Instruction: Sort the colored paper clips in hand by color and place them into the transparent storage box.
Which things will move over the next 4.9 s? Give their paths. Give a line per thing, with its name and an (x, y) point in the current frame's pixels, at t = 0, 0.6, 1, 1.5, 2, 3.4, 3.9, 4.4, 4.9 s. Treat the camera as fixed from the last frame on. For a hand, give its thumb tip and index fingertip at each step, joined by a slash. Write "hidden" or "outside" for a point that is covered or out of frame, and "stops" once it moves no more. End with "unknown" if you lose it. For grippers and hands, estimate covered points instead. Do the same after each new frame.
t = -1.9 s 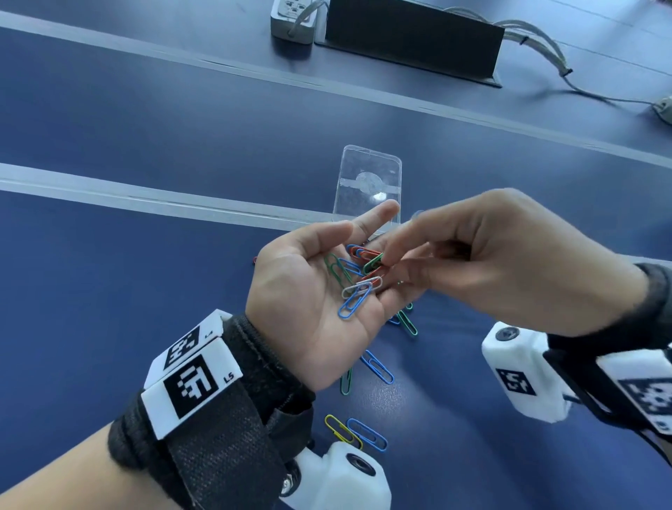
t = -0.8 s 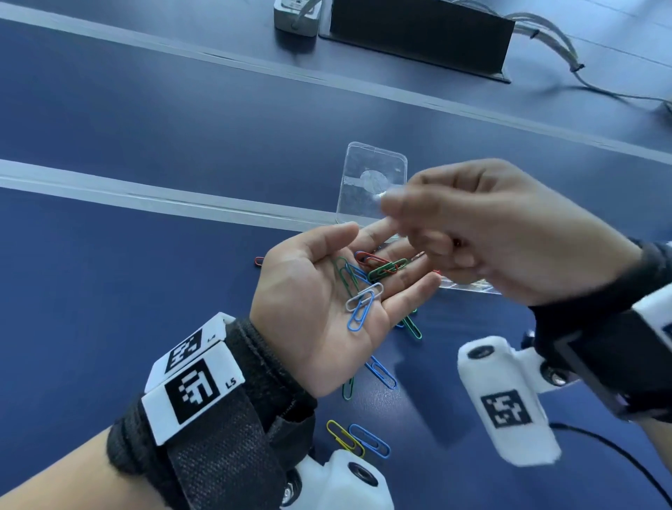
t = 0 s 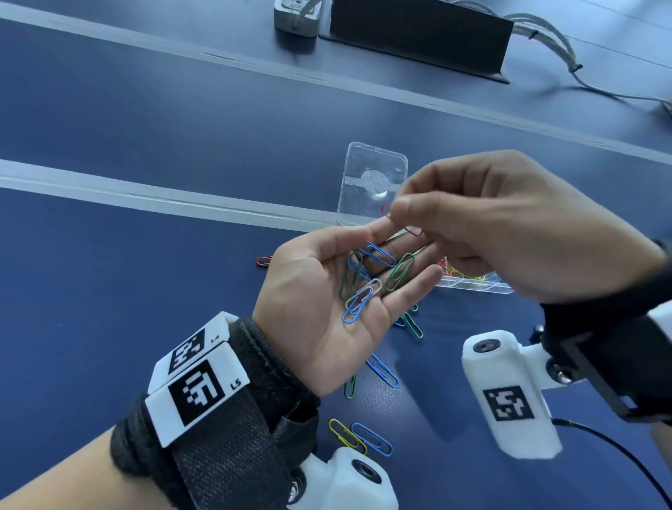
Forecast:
bunch of red paper clips: (386, 211) (492, 208) (438, 264) (443, 267) stops
bunch of green paper clips: (373, 272) (362, 266) (358, 262) (356, 260) (354, 259) (343, 268) (353, 275) (349, 272) (344, 243)
bunch of blue paper clips: (364, 277) (349, 265) (346, 260) (345, 257) (344, 257) (355, 270) (359, 301) (355, 293) (350, 295)
white paper clip: (363, 293) (351, 284) (347, 280) (344, 279) (343, 278) (356, 286) (367, 295) (353, 293) (357, 288)
left hand: (375, 234)/(428, 210) (357, 219)/(410, 207) (351, 212)/(407, 202) (347, 210)/(404, 200) (345, 210)/(403, 199) (351, 212)/(413, 202) (337, 200)/(404, 226) (322, 192)/(412, 205) (363, 227)/(386, 227)
right hand: (393, 209)/(400, 232) (482, 176)/(498, 192) (437, 252)/(427, 258) (444, 240)/(421, 236) (429, 226)/(428, 230) (395, 274)/(363, 271) (369, 256)/(333, 256) (356, 271)/(332, 260) (351, 251)/(339, 249)

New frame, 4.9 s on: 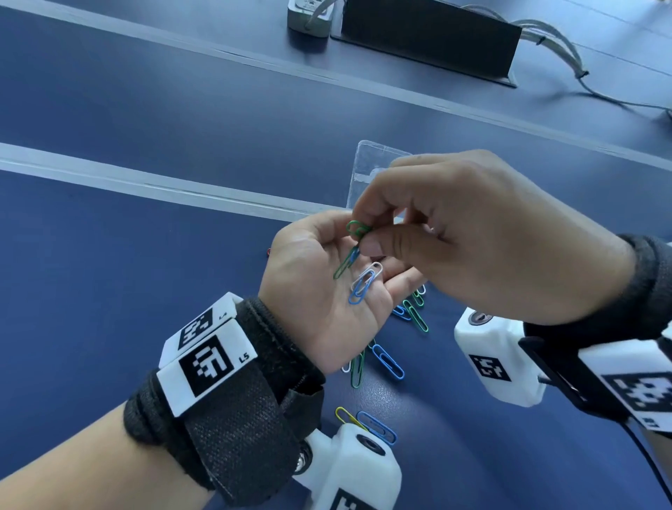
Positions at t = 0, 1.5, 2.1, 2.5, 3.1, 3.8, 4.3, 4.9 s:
bunch of green paper clips: (355, 233) (529, 214) (497, 234) stops
bunch of blue paper clips: (360, 284) (376, 264) (375, 260) (369, 257) (377, 256) (374, 267) (509, 187) (513, 199)
white paper clip: (366, 278) (372, 282) (369, 280) (364, 277) (373, 278) (344, 256) (341, 258) (336, 254)
left hand: (374, 220)/(398, 218) (379, 220)/(417, 224) (378, 214)/(433, 206) (365, 204)/(421, 198) (341, 185)/(418, 200) (321, 177)/(395, 184) (324, 182)/(392, 183) (318, 180)/(386, 179)
right hand: (362, 242)/(350, 240) (521, 227)/(525, 236) (525, 218)/(512, 219) (410, 238)/(403, 235) (391, 246)/(342, 245) (381, 278)/(348, 262) (490, 209)/(493, 206) (502, 211)/(502, 213)

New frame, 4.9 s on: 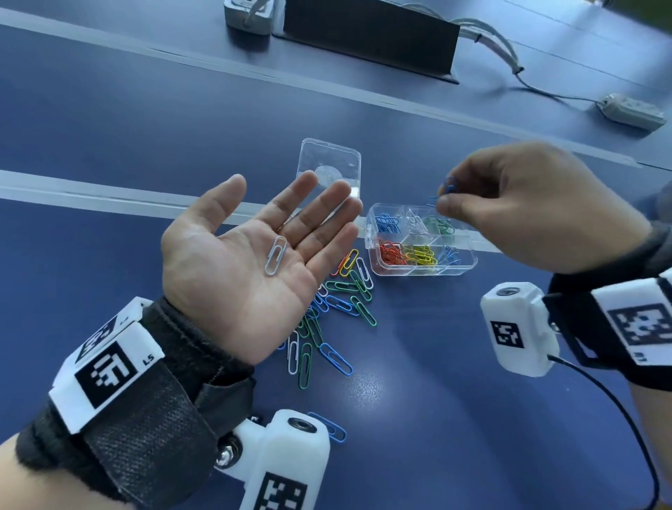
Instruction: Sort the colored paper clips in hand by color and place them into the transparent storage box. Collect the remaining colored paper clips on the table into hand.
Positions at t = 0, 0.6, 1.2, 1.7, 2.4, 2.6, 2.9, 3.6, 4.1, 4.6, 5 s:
bunch of blue paper clips: (448, 190) (457, 254) stops
white paper clip: (276, 256) (288, 261) (285, 276) (422, 222) stops
pile of mixed-color paper clips: (329, 307) (329, 307) (329, 307) (329, 307) (329, 307) (329, 307) (329, 307) (303, 314) (305, 331) (318, 332) (305, 325)
left hand: (251, 181)/(321, 177) (265, 186)/(336, 185) (261, 201)/(337, 192) (278, 200)/(334, 190) (232, 152)/(289, 144) unknown
right hand: (438, 203)/(439, 205) (422, 228)/(412, 229) (304, 270)/(292, 271) (433, 206)/(418, 212) (465, 239)/(436, 237) (461, 251)/(443, 254) (460, 266)/(444, 271) (321, 347)/(329, 300) (307, 378)/(312, 292) (319, 391)/(331, 322) (339, 407)/(332, 293)

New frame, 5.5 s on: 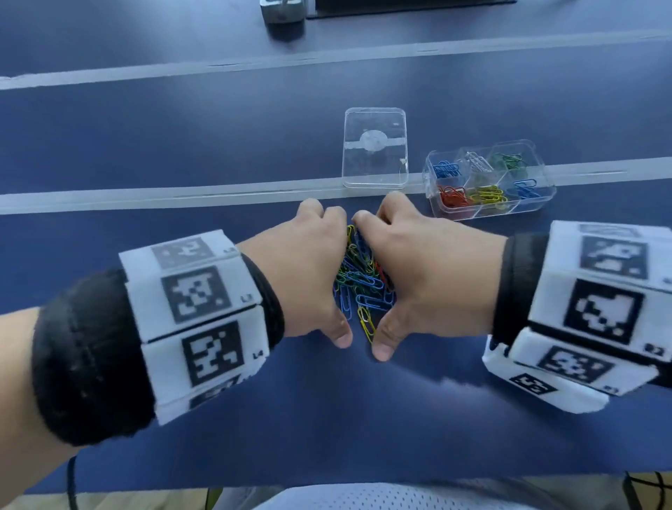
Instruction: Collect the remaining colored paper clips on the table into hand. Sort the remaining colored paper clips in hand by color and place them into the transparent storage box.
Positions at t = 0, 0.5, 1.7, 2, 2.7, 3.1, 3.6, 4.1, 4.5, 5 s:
pile of mixed-color paper clips: (361, 282) (354, 245) (293, 183) (283, 158) (281, 180) (274, 179) (242, 168) (267, 178) (279, 183) (300, 197)
white paper clip: hidden hidden (371, 258) (364, 239) (349, 198) (293, 200) (260, 181) (283, 191) (295, 198) (320, 213)
yellow paper clip: hidden hidden (339, 262) (339, 262) (339, 262) (339, 262) (339, 262) (325, 231) (314, 205) (299, 173)
left hand: (359, 349)/(343, 244) (340, 254)/(342, 256) (304, 145)/(323, 146) (285, 128)/(302, 122) (286, 143)/(309, 142) (282, 142)/(301, 137) (243, 137)/(258, 124) (267, 142)/(285, 134) (282, 145)/(301, 139) (316, 158)/(340, 151)
right hand: (371, 371)/(361, 248) (349, 257)/(354, 250) (373, 248)/(359, 222) (356, 316)/(310, 267) (341, 180)/(318, 180) (330, 129)/(298, 145) (339, 224)/(333, 232) (387, 274)/(373, 279) (355, 266)/(360, 260) (312, 159)/(302, 161)

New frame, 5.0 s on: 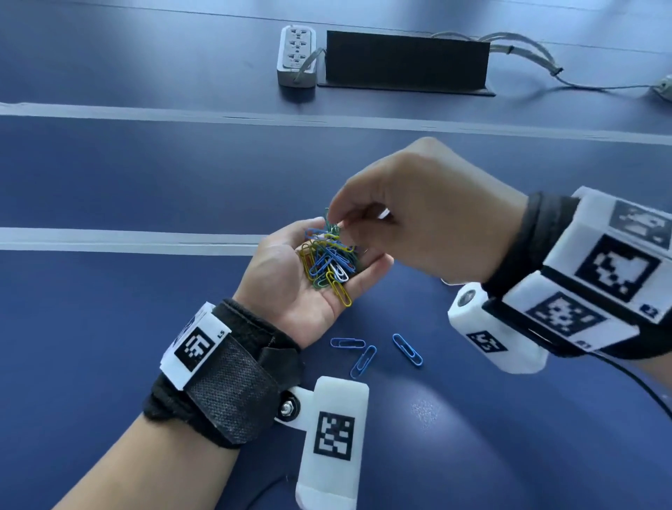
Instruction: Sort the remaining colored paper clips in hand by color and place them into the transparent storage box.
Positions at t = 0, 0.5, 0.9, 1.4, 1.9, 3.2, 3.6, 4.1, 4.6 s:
pile of mixed-color paper clips: (329, 261) (315, 248) (309, 245) (301, 243) (354, 272) (387, 236) (375, 257) (369, 253) (369, 258)
white paper clip: (339, 272) (328, 263) (322, 260) (313, 256) (365, 290) (396, 247) (391, 270) (381, 264) (382, 268)
yellow paper clip: (341, 244) (323, 251) (315, 252) (307, 246) (361, 276) hidden hidden hidden (394, 246)
small bunch of blue paper clips: (373, 351) (373, 351) (360, 353) (352, 346) (368, 249) (392, 231) (379, 258) (375, 250) (371, 257)
left hand: (336, 220)/(363, 217) (317, 209)/(341, 210) (310, 206)/(337, 209) (300, 204)/(326, 202) (355, 232)/(391, 226) (380, 195)/(426, 193) (366, 222)/(406, 227) (365, 211)/(406, 212) (362, 221)/(407, 219)
right hand: (343, 225)/(329, 225) (389, 347)/(365, 325) (382, 364)/(355, 356) (357, 349)/(339, 351) (385, 259)/(376, 247) (423, 207)/(397, 219) (387, 249)/(371, 245) (391, 251)/(372, 247) (382, 227)/(378, 239)

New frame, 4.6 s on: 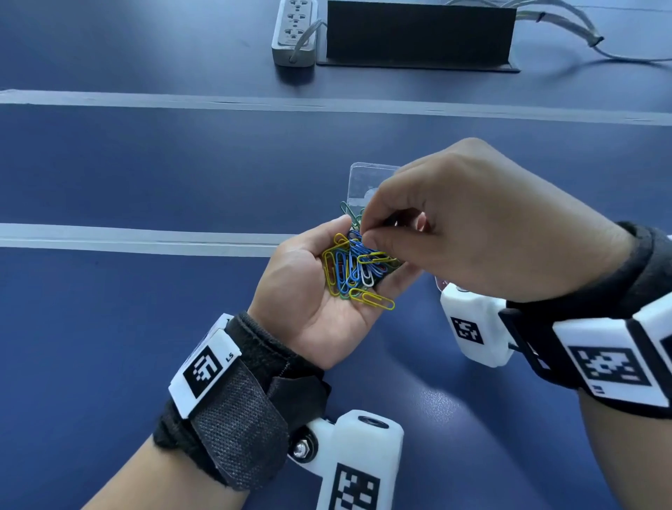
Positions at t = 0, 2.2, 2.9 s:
pile of mixed-color paper clips: (355, 265) (359, 265) (363, 277)
white paper clip: (368, 277) (369, 283) (384, 288)
yellow paper clip: (376, 258) (387, 271) hidden
small bunch of blue paper clips: (357, 263) (366, 260) (368, 274)
left hand: (350, 222)/(396, 223) (351, 220)/(398, 216) (370, 223)/(405, 219)
right hand: (362, 235)/(362, 246) (431, 225)/(416, 225) (376, 247)/(347, 239)

